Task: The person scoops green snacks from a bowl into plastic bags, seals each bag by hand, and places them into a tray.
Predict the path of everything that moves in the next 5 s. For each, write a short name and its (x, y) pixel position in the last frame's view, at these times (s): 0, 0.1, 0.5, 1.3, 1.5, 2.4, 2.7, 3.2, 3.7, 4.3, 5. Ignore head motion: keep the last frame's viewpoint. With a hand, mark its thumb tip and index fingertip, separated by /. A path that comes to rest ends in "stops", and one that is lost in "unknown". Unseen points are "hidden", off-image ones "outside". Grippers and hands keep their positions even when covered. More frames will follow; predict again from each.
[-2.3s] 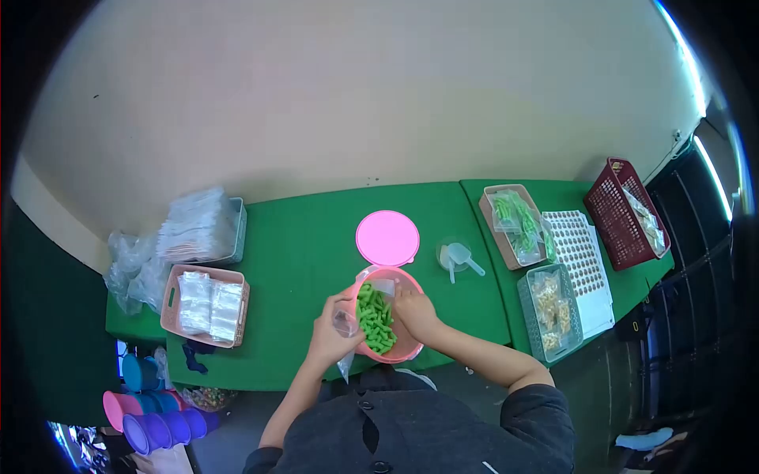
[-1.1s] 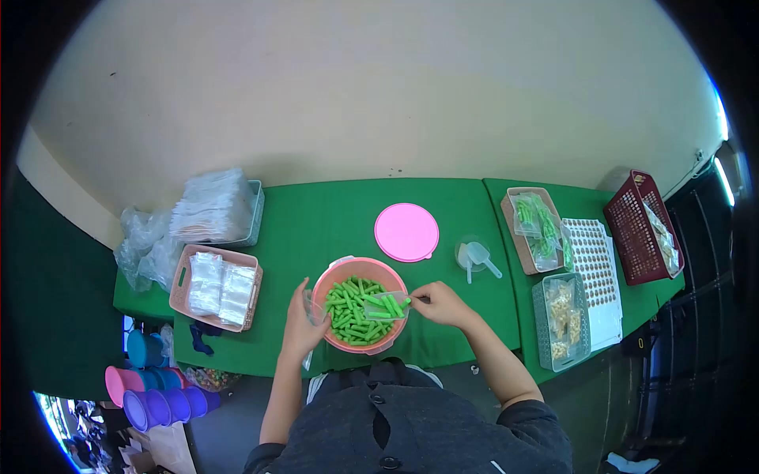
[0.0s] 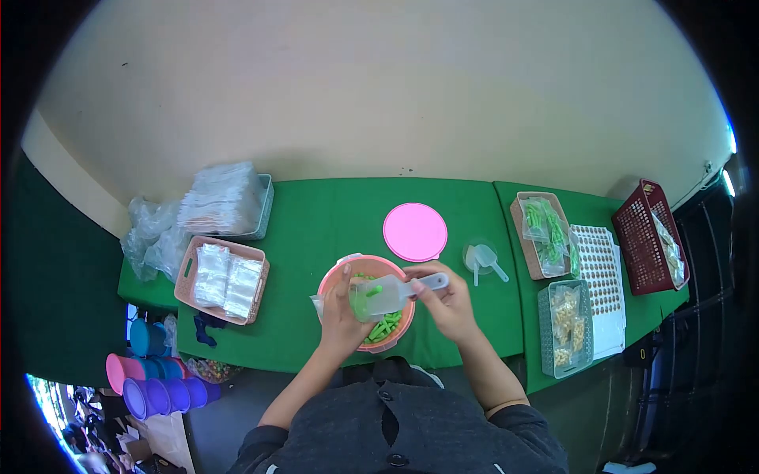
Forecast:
clear plastic scoop: (394, 293) (396, 293) (375, 281) (375, 301) (376, 310) (374, 293) (378, 293) (399, 284) (363, 292) (354, 302) (377, 293)
clear zip bag: (351, 301) (351, 300) (292, 289) (310, 299) (310, 298) (316, 306) (330, 306) (344, 303) (275, 300) (303, 306) (316, 307)
left hand: (383, 313)/(346, 267) (379, 311)/(340, 267) (308, 284)/(271, 260) (325, 292)/(304, 272) (324, 292)/(302, 273) (360, 312)/(353, 270) (372, 311)/(350, 266) (368, 313)/(328, 270) (293, 290)/(250, 270) (319, 304)/(292, 281) (350, 312)/(340, 270)
right hand: (410, 289)/(403, 277) (421, 287)/(411, 275) (389, 288)/(386, 281) (387, 302)/(387, 299) (384, 309)/(390, 309) (392, 292)/(397, 286) (385, 301)/(379, 280) (422, 277)/(413, 267) (370, 293)/(368, 286) (372, 286)/(368, 288) (409, 265)/(401, 265)

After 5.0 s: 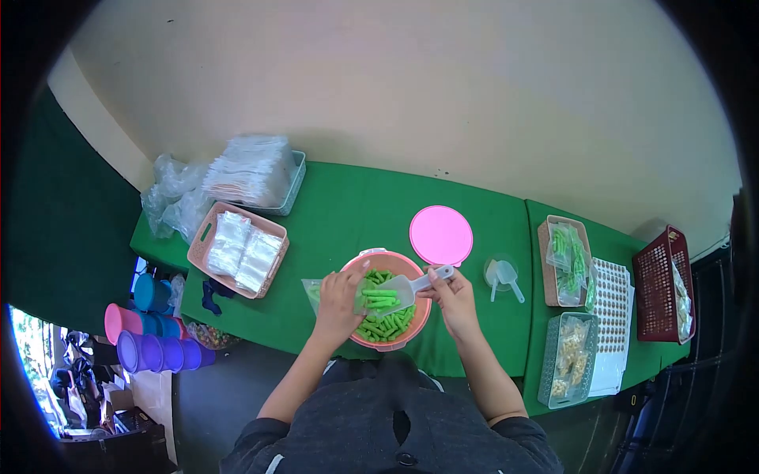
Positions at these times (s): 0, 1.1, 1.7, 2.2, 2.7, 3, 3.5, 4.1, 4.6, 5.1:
clear zip bag: (332, 296) (325, 321) (372, 352) (383, 344) (390, 343) (387, 336) (386, 338) (428, 335) (465, 316) (581, 253)
left hand: (366, 306)/(364, 263) (337, 299)/(298, 241) (373, 321)/(391, 287) (386, 318)/(390, 309) (392, 332)/(391, 314) (388, 325)/(388, 309) (387, 321)/(390, 316) (392, 322)/(396, 317) (363, 286)/(377, 282) (261, 271)/(249, 253)
right hand: (435, 270)/(426, 269) (409, 301)/(411, 289) (396, 316)/(394, 311) (405, 316)/(403, 305) (409, 322)/(407, 316) (405, 318)/(407, 314) (399, 325)/(399, 317) (415, 324)/(413, 320) (483, 296)/(476, 293) (577, 259)/(574, 262)

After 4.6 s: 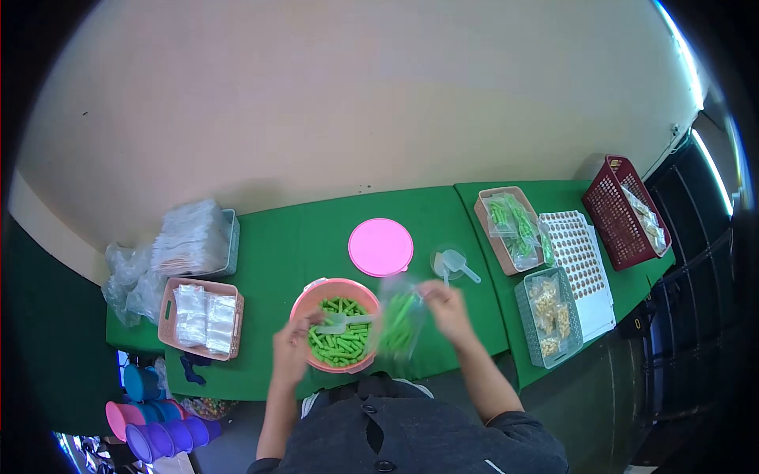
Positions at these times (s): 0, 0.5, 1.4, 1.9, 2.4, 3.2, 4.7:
clear plastic scoop: (339, 322) (339, 322) (339, 322) hidden hidden hidden (330, 301)
clear zip bag: (398, 319) (520, 217) (510, 221) stops
clear zip bag: hidden (217, 314) (199, 315) (297, 331) (291, 340) (300, 354) (255, 351)
left hand: (305, 319)/(318, 312) (225, 332)/(209, 318) (188, 322)/(193, 315) (272, 332)/(247, 304) (299, 342)/(283, 325) (313, 355)/(295, 340) (274, 351)/(247, 328)
right hand: (424, 292)/(417, 292) (519, 223)/(518, 226) (408, 248)/(405, 241) (316, 322)/(316, 326) (319, 337)/(318, 324) (317, 345)/(315, 341) (349, 303)/(348, 302)

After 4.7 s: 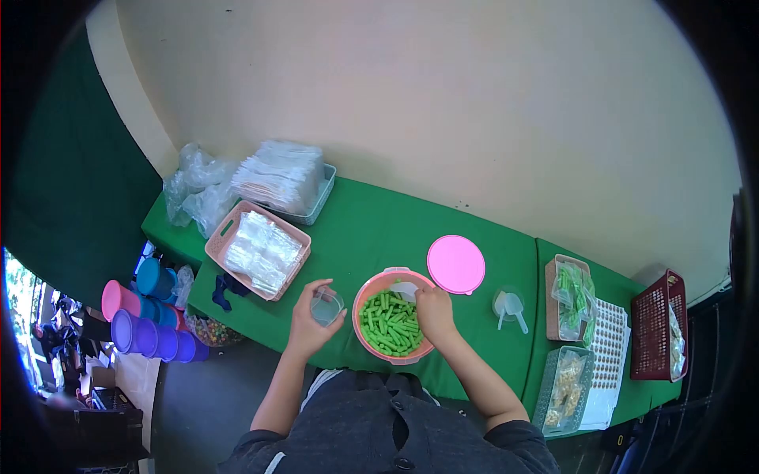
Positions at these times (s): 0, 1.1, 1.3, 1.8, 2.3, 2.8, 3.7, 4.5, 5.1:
clear plastic scoop: (406, 292) (398, 323) (396, 328) (405, 337) (420, 326) (434, 323) (426, 328) (409, 346) (396, 361)
clear zip bag: (325, 306) (353, 320) (352, 321) (351, 320) (351, 315) (376, 312) (351, 297) (369, 311) (369, 309)
left hand: (344, 313)/(329, 281) (366, 325)/(358, 302) (365, 325)/(357, 302) (369, 324)/(360, 303) (370, 322)/(359, 290) (412, 333)/(431, 292) (365, 295)/(331, 270) (377, 313)/(373, 287) (379, 312)/(373, 287)
right hand: (422, 301)/(421, 299) (410, 330)/(411, 330) (411, 337)/(411, 336) (408, 335)/(405, 337) (437, 324)/(437, 326) (453, 326)/(455, 321) (433, 328)/(433, 326) (423, 341)/(420, 339) (410, 364)/(412, 367)

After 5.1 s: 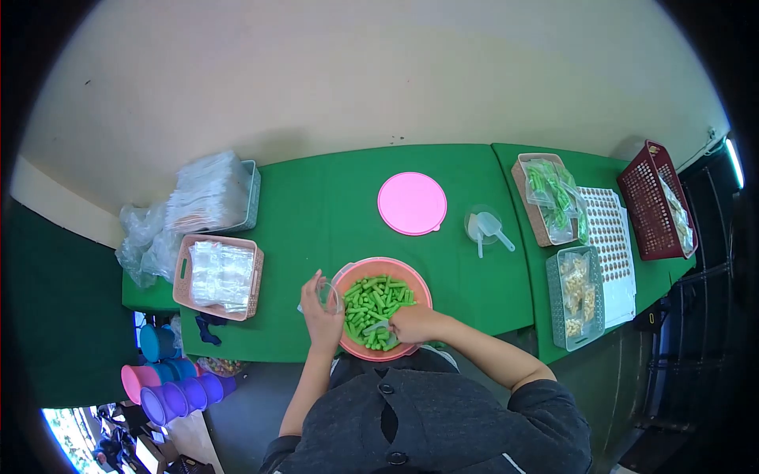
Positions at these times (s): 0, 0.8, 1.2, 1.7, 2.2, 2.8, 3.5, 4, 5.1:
clear plastic scoop: (382, 332) (388, 300) (385, 304) (390, 317) (387, 314) stops
clear zip bag: (325, 296) (327, 307) (350, 311) (326, 319) (355, 333) (362, 323) (483, 250) (563, 205) (536, 224)
left hand: (337, 295)/(318, 274) (362, 315)/(354, 272) (383, 320)/(353, 280) (320, 316)/(274, 257) (332, 328)/(352, 275) (363, 313)/(366, 308) (296, 282)/(308, 273) (246, 288)/(235, 283) (220, 288)/(219, 291)
right hand: (394, 333)/(399, 333) (410, 300)/(416, 296) (406, 320)/(398, 293) (399, 310)/(397, 301) (371, 310)/(377, 306) (371, 316)/(369, 307) (522, 232)/(510, 234) (561, 217)/(562, 224) (520, 234)/(547, 234)

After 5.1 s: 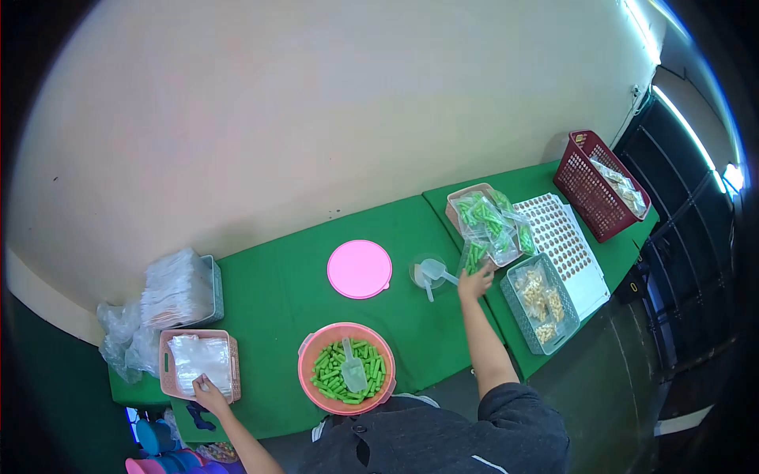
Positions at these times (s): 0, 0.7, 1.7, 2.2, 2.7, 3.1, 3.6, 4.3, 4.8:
clear plastic scoop: (352, 370) (352, 370) (352, 370) (352, 370) (352, 370) (352, 370) (351, 370) (347, 361) (361, 345)
clear zip bag: (476, 255) (485, 216) (476, 219) stops
clear zip bag: (202, 363) (204, 363) (327, 328) (306, 372) (302, 381) (298, 387) (270, 391) (262, 385) (264, 390)
left hand: (203, 376)/(203, 379) (206, 385)/(206, 389) (326, 357)/(313, 340) (311, 374)/(297, 366) (337, 387)/(320, 365) (323, 380)/(291, 372) (288, 387)/(258, 379) (275, 375)/(252, 370) (278, 380)/(255, 375)
right hand: (464, 269)/(490, 260) (495, 241)/(495, 236) (350, 343)/(342, 340) (343, 363)/(346, 347) (331, 381)/(327, 358) (328, 398)/(310, 344) (329, 383)/(310, 354) (338, 355)/(343, 346) (351, 343)/(351, 342)

